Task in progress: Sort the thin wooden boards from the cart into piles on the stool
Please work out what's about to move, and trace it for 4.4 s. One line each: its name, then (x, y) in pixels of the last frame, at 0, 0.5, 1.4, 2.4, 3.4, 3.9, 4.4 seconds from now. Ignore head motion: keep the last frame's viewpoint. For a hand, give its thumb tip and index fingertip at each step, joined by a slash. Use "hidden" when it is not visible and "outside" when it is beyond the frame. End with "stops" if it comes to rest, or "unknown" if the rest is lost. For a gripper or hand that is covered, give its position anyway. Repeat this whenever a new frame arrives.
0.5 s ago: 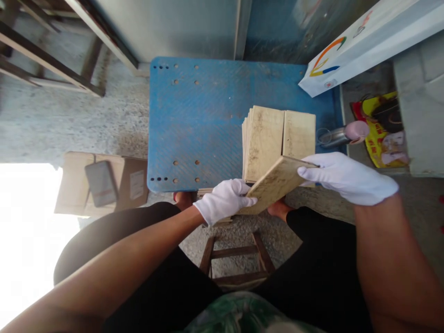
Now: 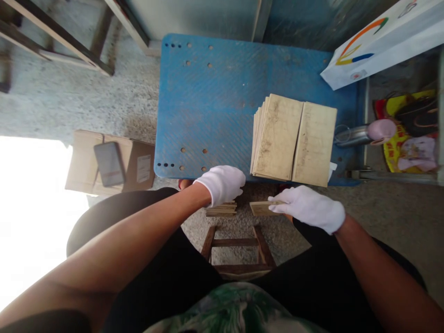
thin wooden board: (266, 208) (258, 191) (256, 185) (261, 184) stops
right hand: (271, 207)/(270, 207) (265, 196)/(260, 189) (262, 187)/(261, 182) (301, 165)/(294, 162) (297, 148)/(287, 158) (268, 181)/(289, 150) (272, 176)/(287, 149)

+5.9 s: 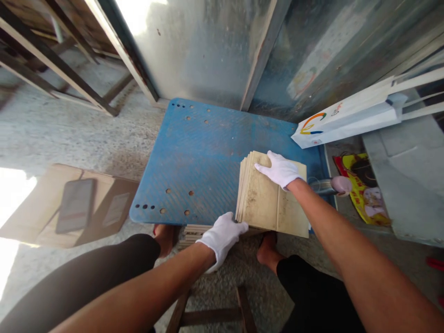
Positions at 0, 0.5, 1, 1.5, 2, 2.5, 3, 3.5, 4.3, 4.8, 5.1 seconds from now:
thin wooden board: (263, 192) (256, 208) (251, 266) (284, 297) (291, 325) (255, 274) (245, 240) (248, 238) (252, 236) stops
right hand: (255, 165)/(269, 152) (254, 188)/(267, 169) (257, 222)/(273, 203) unknown

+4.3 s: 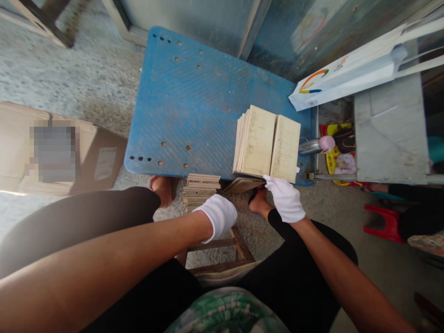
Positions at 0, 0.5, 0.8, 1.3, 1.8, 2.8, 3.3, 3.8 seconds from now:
thin wooden board: (258, 142) (258, 142) (258, 142) (258, 142) (258, 140) (257, 138) (252, 137) (267, 166)
left hand: (224, 223)/(224, 220) (245, 175)/(243, 166) unknown
right hand: (269, 183)/(265, 177) (274, 151)/(269, 159) (263, 166)/(264, 162) (262, 168)/(266, 162) (265, 162)/(265, 159) (263, 158)/(259, 162) (259, 159)/(254, 164) unknown

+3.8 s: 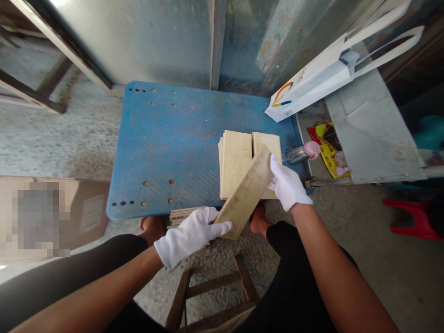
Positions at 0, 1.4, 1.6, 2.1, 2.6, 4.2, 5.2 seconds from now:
thin wooden board: (245, 193) (236, 220) (231, 217) (235, 213) (239, 211) stops
thin wooden board: (237, 161) (237, 161) (237, 161) (237, 161) (237, 161) (236, 162) (248, 191)
left hand: (233, 226)/(221, 233) (199, 286)/(206, 276) (200, 280)/(205, 272) (202, 273)/(208, 270) (220, 233)/(220, 221) (222, 189)/(226, 183) (234, 218)/(225, 224)

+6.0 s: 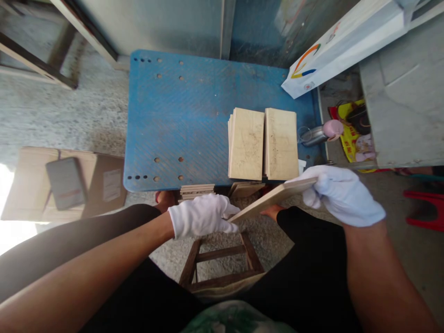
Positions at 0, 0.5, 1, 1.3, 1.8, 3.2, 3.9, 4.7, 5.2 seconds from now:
thin wooden board: (271, 198) (249, 221) (254, 212) (255, 203) (261, 196) (271, 196) stops
thin wooden board: (247, 144) (247, 144) (247, 144) (247, 144) (247, 144) (247, 144) (247, 144) (249, 145) (241, 162)
left hand: (236, 229)/(237, 222) (247, 227)/(242, 221) (250, 213)/(242, 213) (250, 203)/(243, 203) (256, 194)/(249, 193) (243, 171)/(238, 174) (258, 166)/(233, 152) (263, 170)/(233, 143) (250, 164)/(223, 147)
right hand: (312, 180)/(300, 182) (245, 225)/(244, 224) (261, 199)/(257, 199) (293, 146)/(279, 160) (317, 130)/(293, 145) (318, 124)/(300, 143) (306, 129)/(294, 147) (313, 127)/(296, 144) (310, 130)/(298, 147)

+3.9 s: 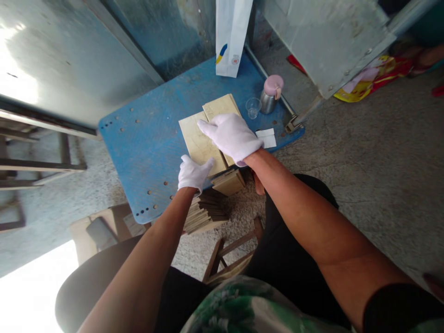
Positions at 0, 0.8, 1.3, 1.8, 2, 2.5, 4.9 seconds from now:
thin wooden board: (203, 145) (203, 146) (205, 163) (205, 164) (204, 164) (196, 163) hidden
left hand: (213, 161)/(191, 160) (223, 161)/(186, 152) (208, 163)/(181, 160) (189, 143)/(184, 139) (190, 142)/(188, 140) (179, 151)/(180, 151) unknown
right hand: (196, 120)/(208, 136) (197, 116)/(210, 133) (201, 119)/(212, 134) (194, 136)/(209, 149) (195, 140)/(209, 151) (199, 135)/(214, 149) (204, 164)/(216, 163)

